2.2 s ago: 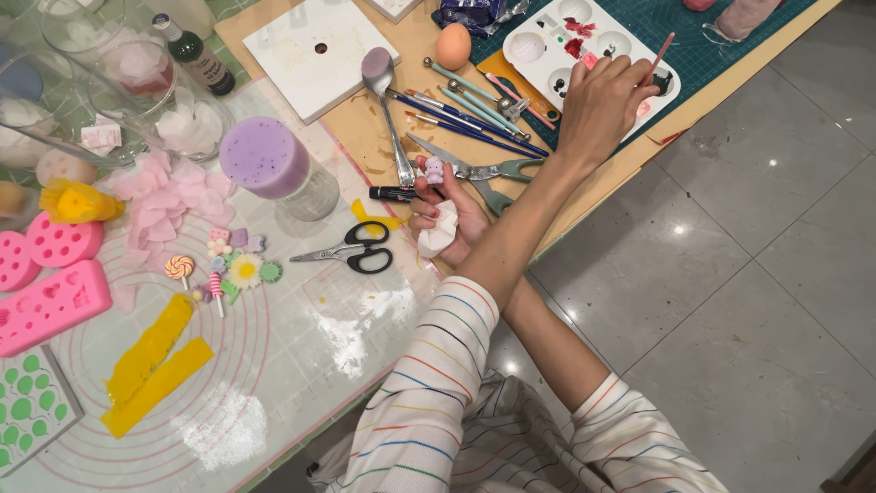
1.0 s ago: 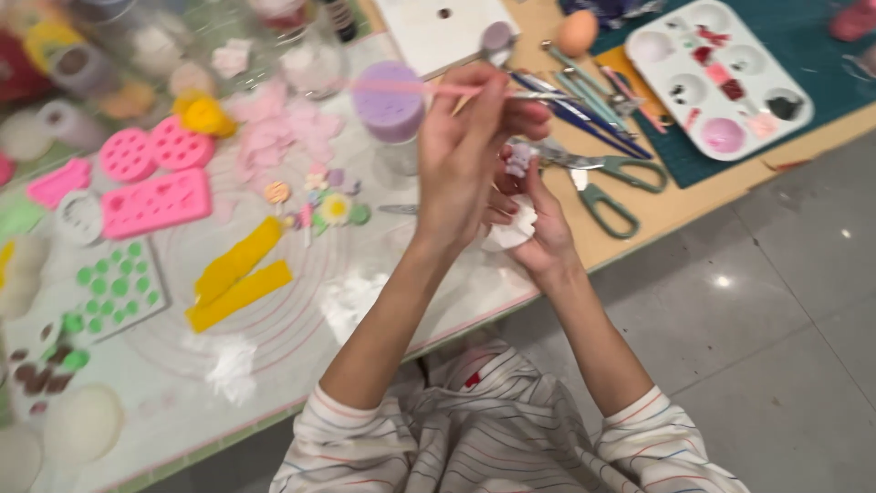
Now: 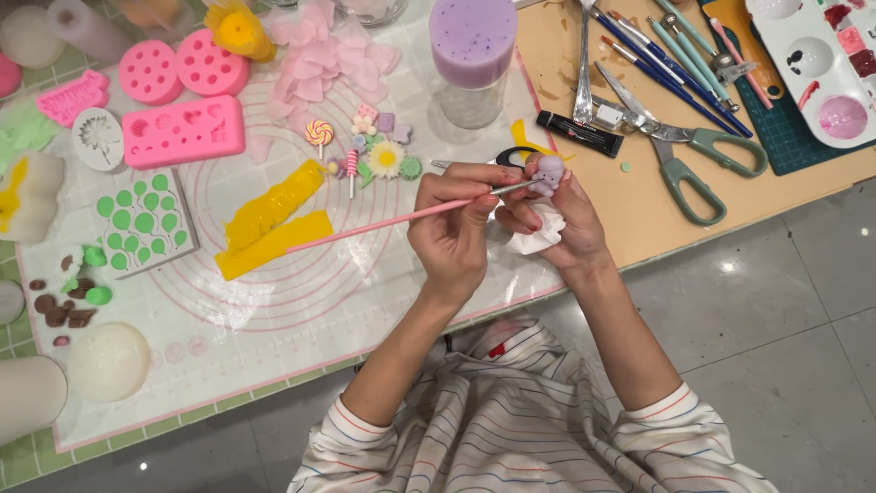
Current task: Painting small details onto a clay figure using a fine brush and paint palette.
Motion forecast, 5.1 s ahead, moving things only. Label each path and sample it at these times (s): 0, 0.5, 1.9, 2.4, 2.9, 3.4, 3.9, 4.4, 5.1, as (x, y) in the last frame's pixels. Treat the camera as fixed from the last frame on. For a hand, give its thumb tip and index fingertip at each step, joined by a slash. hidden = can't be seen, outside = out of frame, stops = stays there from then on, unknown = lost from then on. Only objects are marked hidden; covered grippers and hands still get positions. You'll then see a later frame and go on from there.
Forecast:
pink-handled fine paintbrush: (413, 215) (414, 219) (416, 220) (417, 220) (417, 220) (419, 222) (470, 199) outside outside
small purple clay figure: (547, 174) (544, 171) (541, 174) (541, 173) (541, 173) (540, 173) (563, 159) (560, 130) (562, 122)
crumpled white tissue: (538, 230) (536, 226) (534, 229) (534, 229) (534, 229) (532, 228) (559, 216) (548, 198) (552, 191)
left hand: (490, 193)/(480, 189) (494, 194)/(483, 190) (491, 194)/(484, 191) (490, 198)/(483, 192) (489, 197)/(482, 191) (489, 198)/(482, 192) (584, 163)/(567, 165) outside outside
right hand: (573, 181)/(532, 173) (569, 175)/(528, 169) (566, 177)/(528, 172) (566, 175)/(527, 172) (566, 175)/(528, 172) (563, 175)/(525, 170) (581, 153)/(541, 145) (581, 130)/(545, 121) (584, 122)/(546, 114)

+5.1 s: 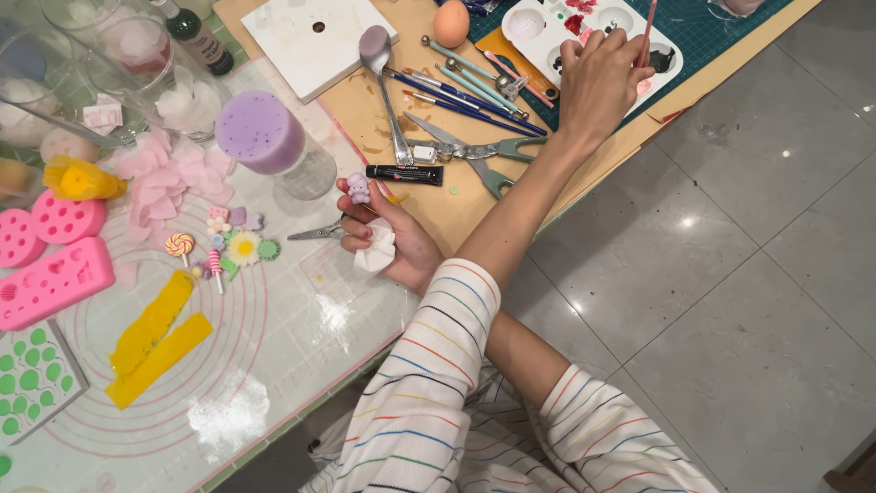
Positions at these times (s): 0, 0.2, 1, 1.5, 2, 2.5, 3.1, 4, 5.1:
pink-handled fine paintbrush: (647, 33) (643, 31) (239, 188) (146, 321) (186, 328) (204, 335) (209, 330) (223, 327) (224, 330)
small purple clay figure: (359, 188) (360, 188) (375, 192) (313, 233) (313, 222) (316, 218) (317, 221) (325, 219) (326, 221)
crumpled white tissue: (375, 246) (377, 246) (392, 253) (346, 288) (335, 277) (338, 272) (337, 274) (344, 272) (345, 274)
left hand: (655, 67)/(642, 60) (655, 64)/(642, 56) (275, 174)/(286, 155) (207, 279)/(213, 266) (250, 263)/(248, 257) (255, 262)/(248, 255) (258, 258)/(252, 253) (265, 258)/(257, 255) (267, 261)/(259, 257)
right hand: (377, 182)/(341, 185) (378, 182)/(343, 186) (389, 195)/(363, 198) (330, 217)/(298, 234) (329, 215)/(298, 227) (332, 212)/(304, 225) (333, 214)/(304, 226) (340, 214)/(312, 224) (341, 215)/(312, 225)

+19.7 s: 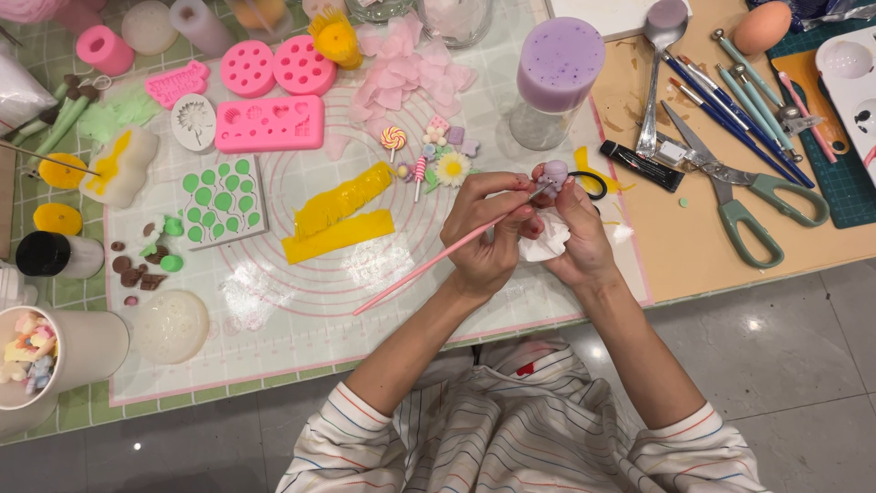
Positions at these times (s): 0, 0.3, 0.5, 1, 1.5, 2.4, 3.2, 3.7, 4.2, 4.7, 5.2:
pink-handled fine paintbrush: (452, 248) (451, 248) (452, 247) (452, 246) (451, 246) (450, 246) (450, 246) (446, 248) (392, 234) (382, 123) (449, 133)
small purple clay figure: (553, 178) (553, 178) (552, 177) (552, 176) (551, 176) (552, 175) (552, 174) (552, 172) (559, 185) (586, 199) (607, 177)
crumpled white tissue: (546, 237) (546, 237) (545, 237) (545, 237) (544, 235) (544, 235) (544, 236) (544, 234) (546, 248) (581, 255) (614, 232)
left hand: (528, 202)/(524, 194) (527, 202)/(523, 194) (527, 200)/(524, 193) (526, 199)/(522, 195) (523, 199)/(522, 195) (525, 200)/(522, 194) (522, 199)/(521, 195) (522, 203)/(520, 196) (467, 212)/(473, 205) (457, 164)/(467, 157) (493, 172)/(508, 169)
right hand: (575, 180)/(536, 175) (575, 179)/(535, 174) (575, 179)/(535, 173) (574, 179)/(535, 173) (575, 177)/(535, 172) (573, 176)/(535, 171) (575, 175)/(536, 171) (576, 173)/(537, 172) (584, 183)/(540, 189) (613, 197)/(566, 198) (626, 180)/(593, 169)

